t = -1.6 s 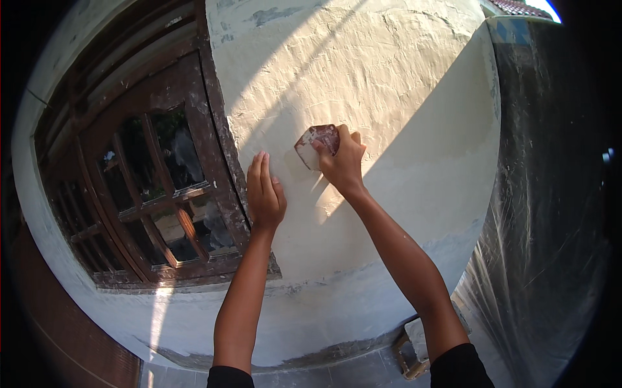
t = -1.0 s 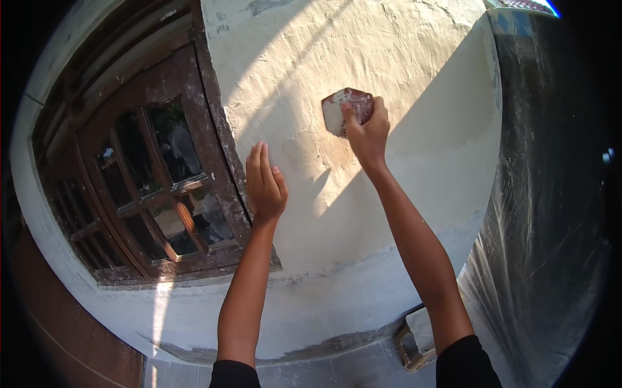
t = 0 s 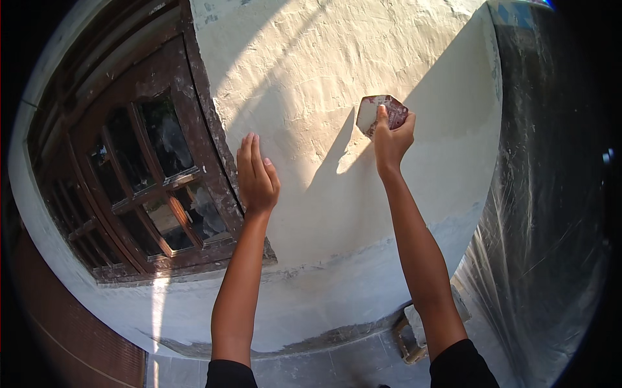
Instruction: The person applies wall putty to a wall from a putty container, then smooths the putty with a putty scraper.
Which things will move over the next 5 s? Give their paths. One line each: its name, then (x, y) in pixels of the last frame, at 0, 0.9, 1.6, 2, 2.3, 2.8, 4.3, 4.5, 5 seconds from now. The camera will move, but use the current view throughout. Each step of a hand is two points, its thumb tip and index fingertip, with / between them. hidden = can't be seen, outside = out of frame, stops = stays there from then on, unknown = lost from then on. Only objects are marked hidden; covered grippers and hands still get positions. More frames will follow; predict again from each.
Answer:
hexagonal reddish-brown putty scraper: (381, 116) (342, 116) (337, 125) (348, 124) (337, 129) (373, 119) (380, 106) (370, 109) (388, 114)
right hand: (371, 105)/(382, 112) (339, 108)/(352, 109) (336, 118)/(350, 115) (348, 119)/(360, 117) (335, 124)/(350, 118) (370, 109)/(378, 113) (380, 94)/(389, 98) (371, 101)/(383, 101) (390, 104)/(397, 107)

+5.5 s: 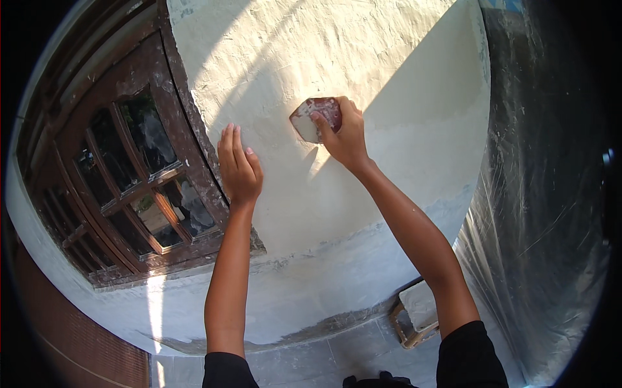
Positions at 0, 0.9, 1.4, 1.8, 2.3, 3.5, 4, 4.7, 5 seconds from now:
hexagonal reddish-brown putty scraper: (316, 119) (314, 130) (351, 118) (361, 115) (304, 115) (339, 92) (380, 94) (349, 112) (359, 104)
right hand: (315, 116)/(329, 106) (317, 122)/(330, 111) (344, 114)/(354, 108) (362, 106)/(372, 104) (302, 113)/(313, 98) (338, 85)/(351, 78) (377, 87)/(385, 88) (347, 109)/(358, 101) (361, 96)/(368, 96)

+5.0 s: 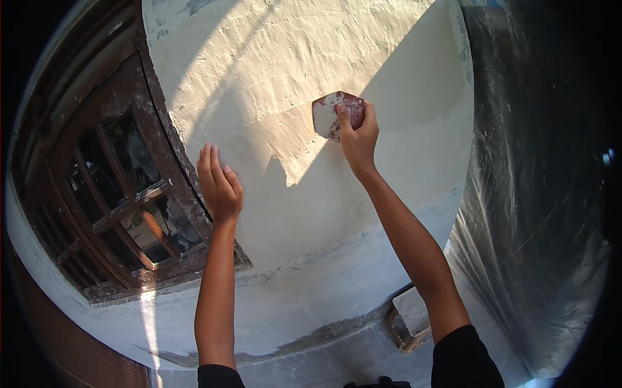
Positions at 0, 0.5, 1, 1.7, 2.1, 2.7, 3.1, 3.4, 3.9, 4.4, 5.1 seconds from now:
hexagonal reddish-brown putty scraper: (337, 114) (335, 106) (340, 101) (374, 102) (369, 102) (318, 116) (319, 118) (328, 121) (348, 100) (309, 111) (342, 105)
right hand: (339, 106)/(346, 106) (335, 95)/(344, 94) (349, 89)/(359, 89) (371, 92)/(377, 94) (364, 94)/(373, 95) (317, 111)/(328, 103) (327, 105)/(335, 96) (328, 113)/(337, 107) (351, 88)/(359, 91) (310, 103)/(320, 95) (335, 98)/(345, 97)

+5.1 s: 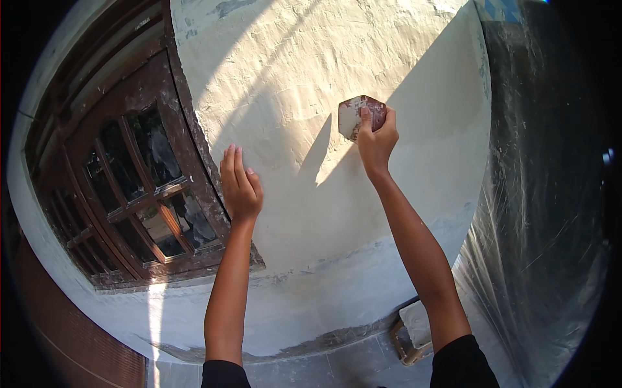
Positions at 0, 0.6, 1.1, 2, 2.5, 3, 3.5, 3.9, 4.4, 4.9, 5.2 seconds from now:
hexagonal reddish-brown putty scraper: (362, 117) (348, 135) (411, 113) (329, 137) (323, 130) (388, 105) (380, 115) (370, 118) (325, 125) (350, 103) (322, 130)
right hand: (356, 110)/(365, 109) (349, 130)/(356, 126) (407, 103)/(412, 105) (334, 133)/(342, 124) (334, 121)/(343, 114) (394, 98)/(399, 98) (398, 102)/(402, 102) (380, 106)/(386, 103) (334, 118)/(343, 109) (347, 98)/(356, 94) (333, 117)/(343, 109)

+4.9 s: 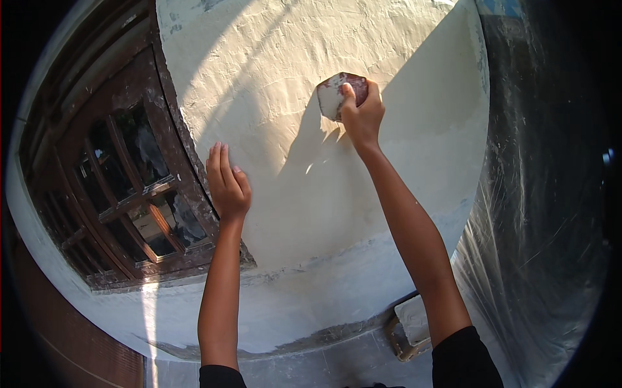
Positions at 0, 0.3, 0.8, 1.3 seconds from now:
hexagonal reddish-brown putty scraper: (342, 96) (313, 124) (375, 106) (351, 118)
right hand: (339, 91)/(349, 87) (324, 111)/(336, 102) (373, 97)/(379, 97) (354, 110)/(361, 107)

